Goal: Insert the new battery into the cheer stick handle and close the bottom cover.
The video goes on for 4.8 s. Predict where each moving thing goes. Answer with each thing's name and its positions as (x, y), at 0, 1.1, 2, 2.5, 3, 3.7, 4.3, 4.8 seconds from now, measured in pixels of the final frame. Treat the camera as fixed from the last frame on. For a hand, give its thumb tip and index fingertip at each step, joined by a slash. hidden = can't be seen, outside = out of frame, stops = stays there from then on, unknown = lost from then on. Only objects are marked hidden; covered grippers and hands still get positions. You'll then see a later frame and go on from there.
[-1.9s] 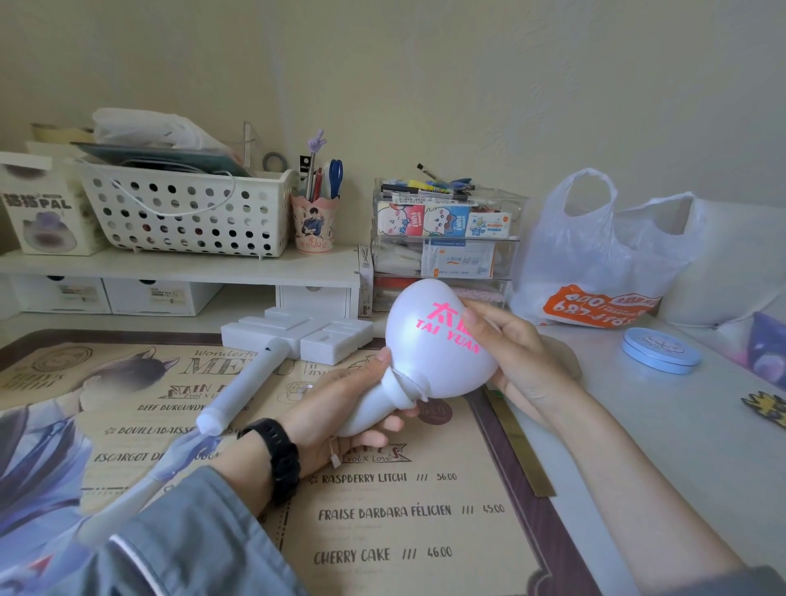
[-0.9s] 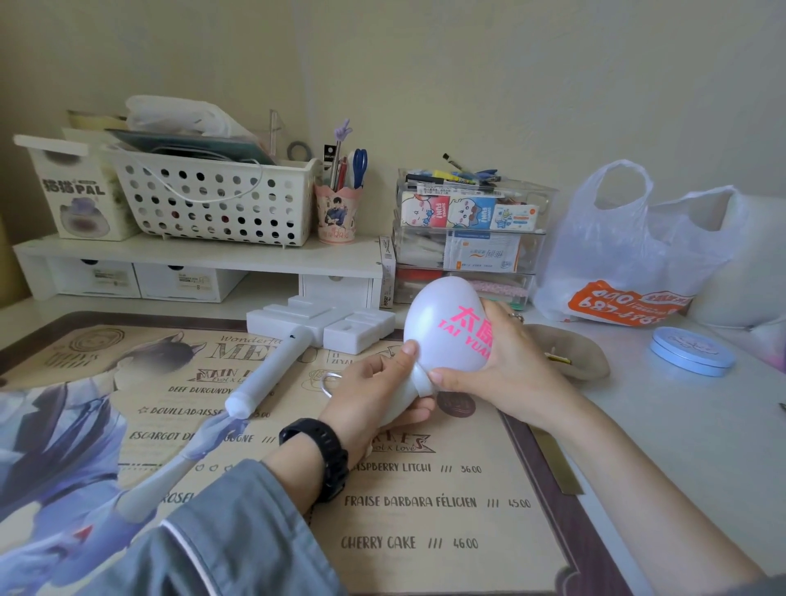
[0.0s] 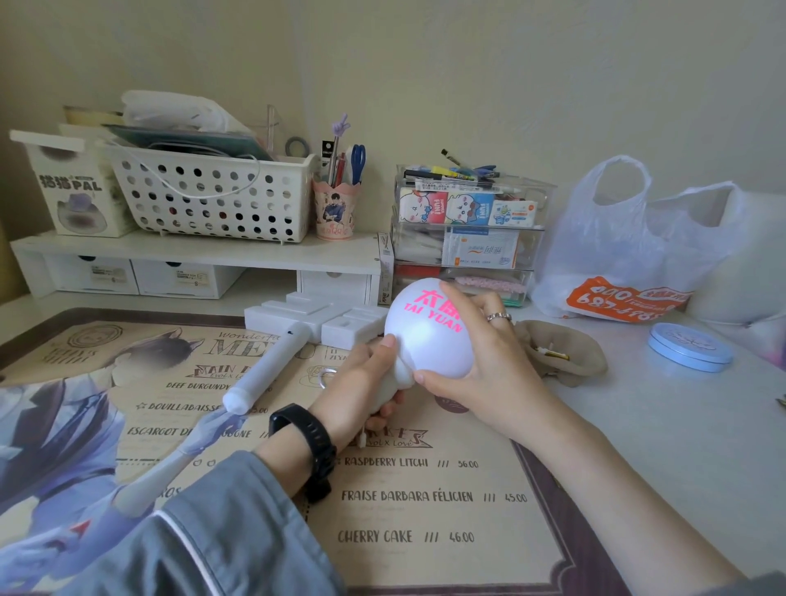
white heart-shaped cheer stick with pink lettering: (422, 344) (448, 330) (454, 335) (449, 338) (445, 344) (440, 339) stops
left hand: (394, 333)/(401, 360) (434, 363)/(419, 333) (419, 345)/(430, 357) (425, 347)/(426, 386) (413, 344)/(424, 389) (408, 336)/(423, 379) (396, 332)/(417, 374) (397, 336)/(419, 358)
right hand: (416, 374)/(438, 278) (436, 352)/(475, 285) (449, 356)/(474, 275) (441, 361)/(467, 284) (428, 378)/(465, 297) (420, 368)/(470, 300) (414, 368)/(466, 304) (412, 363)/(468, 312)

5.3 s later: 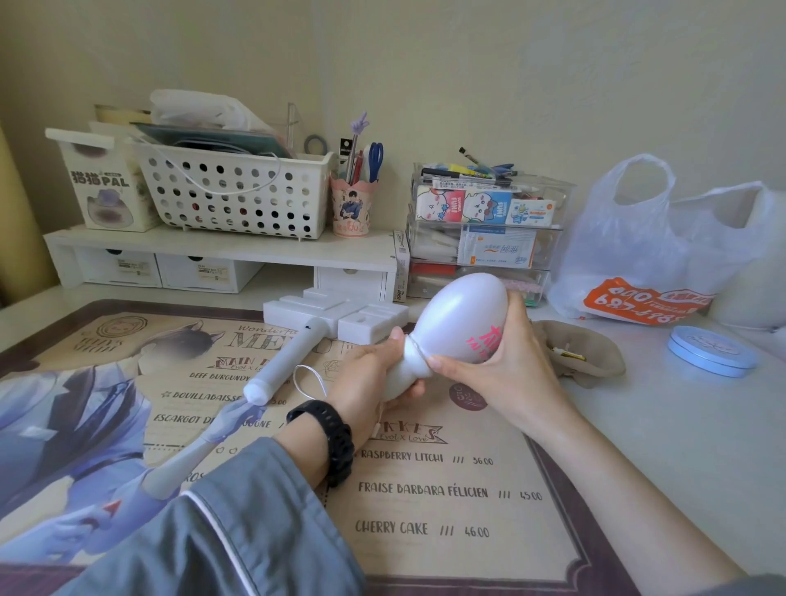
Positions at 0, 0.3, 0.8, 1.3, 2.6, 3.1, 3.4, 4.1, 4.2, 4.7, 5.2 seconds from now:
white heart-shaped cheer stick with pink lettering: (442, 333) (442, 334) (446, 338) (442, 331) (429, 297) (425, 298) (424, 296) (424, 296) (425, 299) (424, 306) (401, 293)
brass ruler with green tip: hidden hidden hidden hidden (539, 280) (491, 332) (488, 331) (486, 331) (486, 334) (485, 341) (473, 334)
left hand: (406, 326)/(428, 348) (410, 333)/(435, 356) (410, 328)/(430, 361) (404, 323)/(425, 359) (405, 306)/(434, 329) (399, 310)/(420, 318) (397, 311)/(423, 318) (398, 318)/(422, 325) (398, 320)/(423, 327) (395, 326)/(417, 331) (378, 315)/(392, 320)
right hand: (427, 361)/(478, 300) (432, 368)/(484, 275) (434, 368)/(486, 285) (430, 360)/(483, 272) (537, 277)/(526, 275) (458, 331)/(445, 328) (458, 323)/(443, 325) (461, 333)/(442, 326) (466, 344)/(441, 331) (482, 349)/(435, 337) (464, 365)/(451, 356)

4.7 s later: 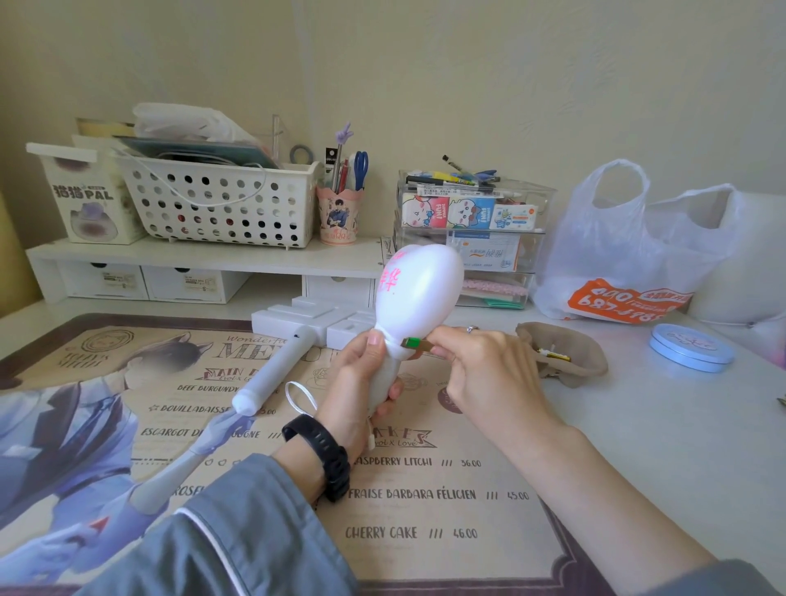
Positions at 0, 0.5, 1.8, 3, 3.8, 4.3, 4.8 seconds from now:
white heart-shaped cheer stick with pink lettering: (410, 312) (387, 300) (394, 304) (403, 312) (394, 301) (410, 328) (416, 315)
brass ruler with green tip: (469, 345) (457, 339) (483, 333) (469, 326) (472, 322) (470, 334) (496, 328)
left hand: (382, 332)/(404, 337) (365, 322)/(380, 326) (373, 324)/(397, 328) (367, 328)/(391, 323) (368, 314)/(402, 323) (377, 328)/(399, 341) (396, 325)/(420, 343)
right hand: (467, 352)/(421, 342) (451, 368)/(438, 360) (450, 315)/(460, 336) (455, 308)/(455, 332) (446, 308)/(459, 321) (443, 331)/(455, 344) (459, 320)/(460, 325)

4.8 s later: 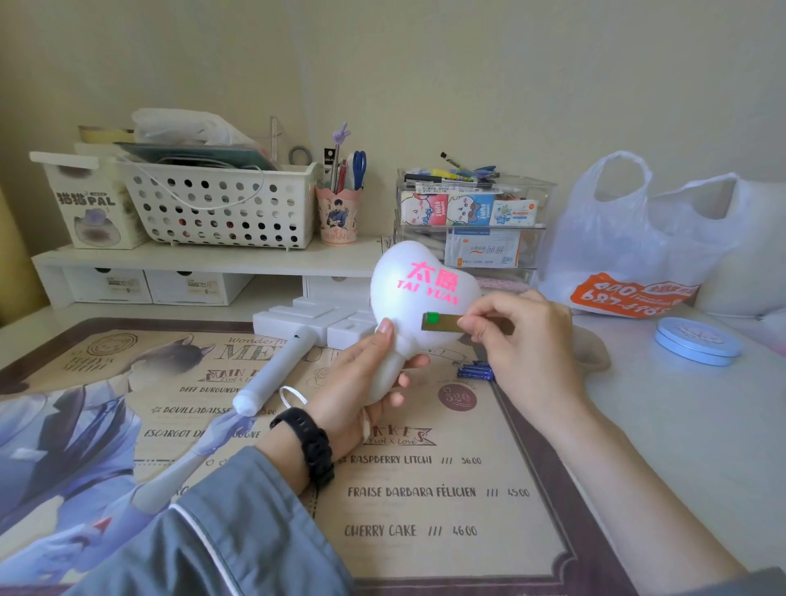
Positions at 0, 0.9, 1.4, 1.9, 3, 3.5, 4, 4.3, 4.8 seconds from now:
white heart-shaped cheer stick with pink lettering: (414, 313) (410, 327) (408, 327) (384, 315) (394, 316) (409, 334) (383, 318) (379, 321) (406, 318)
brass ruler with green tip: (494, 324) (480, 340) (478, 340) (469, 332) (492, 325) (466, 350) (508, 305) (567, 424) hidden
left hand: (394, 323)/(419, 341) (386, 327)/(411, 366) (399, 336)/(395, 346) (372, 332)/(406, 349) (367, 315)/(410, 336) (381, 328)/(404, 351) (352, 321)/(393, 336) (355, 324)/(396, 345) (342, 329)/(370, 328)
right hand: (457, 317)/(458, 323) (446, 344)/(457, 355) (446, 346)/(456, 360) (448, 325)/(459, 334) (462, 315)/(460, 318) (440, 345)/(443, 356) (503, 296)/(501, 308) (536, 377)/(535, 373) (439, 297)/(437, 298)

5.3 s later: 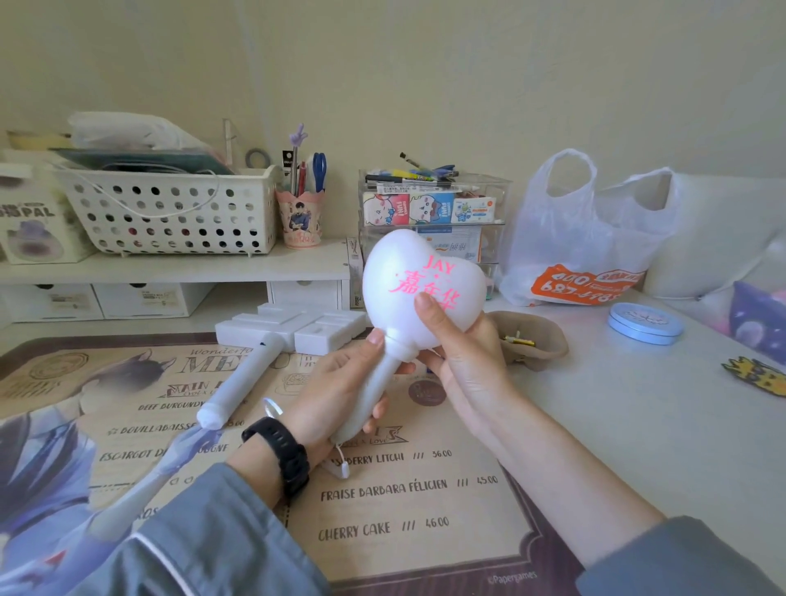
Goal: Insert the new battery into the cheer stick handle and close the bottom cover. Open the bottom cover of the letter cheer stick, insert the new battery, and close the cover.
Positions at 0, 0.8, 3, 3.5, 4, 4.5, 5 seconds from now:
white heart-shaped cheer stick with pink lettering: (413, 312) (450, 303) (420, 288) (418, 289) (432, 260) (415, 302) (397, 314)
white letter-shaped cheer stick: (275, 340) (275, 340) (275, 340) (275, 340) (279, 327) (284, 316) (285, 241)
left hand: (385, 334)/(417, 366) (420, 357)/(418, 376) unknown
right hand: (419, 298)/(417, 287) (395, 323)/(405, 321) (373, 308)/(370, 323) (380, 302)/(371, 319) (387, 291)/(383, 315) (370, 339)/(382, 334) (380, 358)/(395, 355)

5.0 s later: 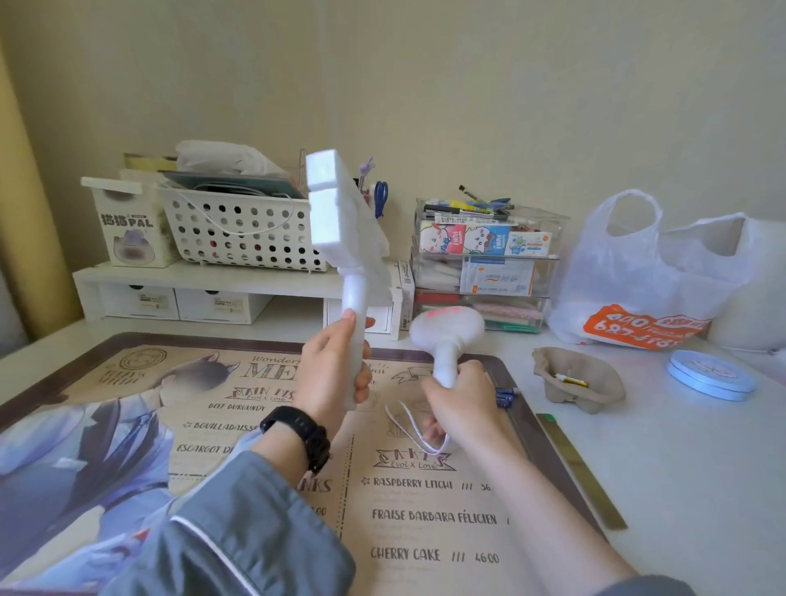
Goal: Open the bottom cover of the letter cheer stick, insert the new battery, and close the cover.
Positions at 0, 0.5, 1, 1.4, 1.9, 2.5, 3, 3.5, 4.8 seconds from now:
white heart-shaped cheer stick with pink lettering: (447, 340) (429, 332) stops
white letter-shaped cheer stick: (354, 264) (357, 276) (366, 279) (370, 278) (366, 282) (360, 289) (367, 288) (377, 298) (376, 289)
left hand: (350, 311)/(373, 324) (354, 315)/(388, 307) (372, 331)/(397, 330) (373, 331)/(398, 330) (375, 332)/(400, 324) (368, 330)/(391, 339) (374, 331)/(397, 330) (377, 340)/(399, 350) (367, 333)/(392, 335)
right hand: (431, 383)/(445, 382) (416, 338)/(417, 324) (382, 367)/(386, 356) (378, 371)/(391, 363) (385, 355)/(379, 355) (388, 356)/(377, 365) (382, 358)/(386, 365) (381, 365)/(391, 383) (434, 339)/(440, 353)

